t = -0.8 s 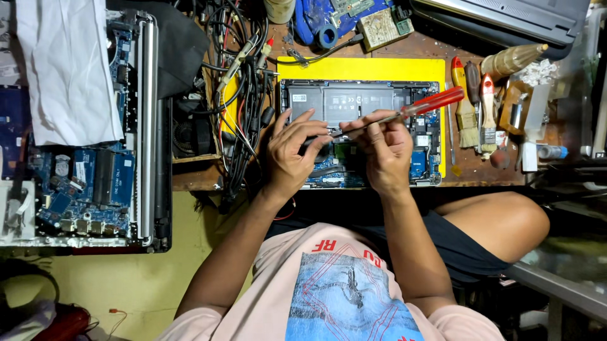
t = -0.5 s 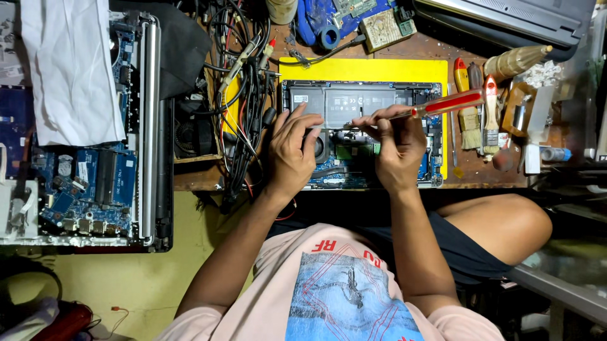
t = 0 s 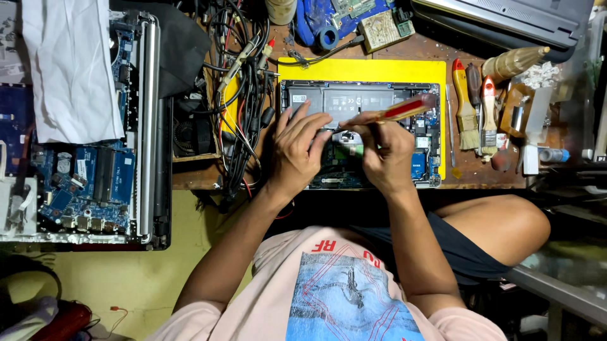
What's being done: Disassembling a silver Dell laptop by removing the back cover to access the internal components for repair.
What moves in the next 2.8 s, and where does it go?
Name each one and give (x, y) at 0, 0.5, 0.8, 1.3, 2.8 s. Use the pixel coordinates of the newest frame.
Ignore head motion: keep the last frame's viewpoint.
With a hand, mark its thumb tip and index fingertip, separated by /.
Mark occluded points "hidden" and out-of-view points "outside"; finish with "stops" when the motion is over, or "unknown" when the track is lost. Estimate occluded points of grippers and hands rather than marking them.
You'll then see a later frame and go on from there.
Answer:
red-handled screwdriver: (387, 115) (368, 110) (354, 114) (348, 113) (411, 101)
left hand: (329, 131)/(331, 120) (336, 128)/(346, 140) (334, 128)/(340, 138) (342, 127)/(346, 126) (315, 138)/(315, 127)
right hand: (358, 122)/(352, 125) (382, 102)/(356, 103) (370, 104)/(363, 129) (367, 112)/(335, 101) (372, 114)/(363, 108)

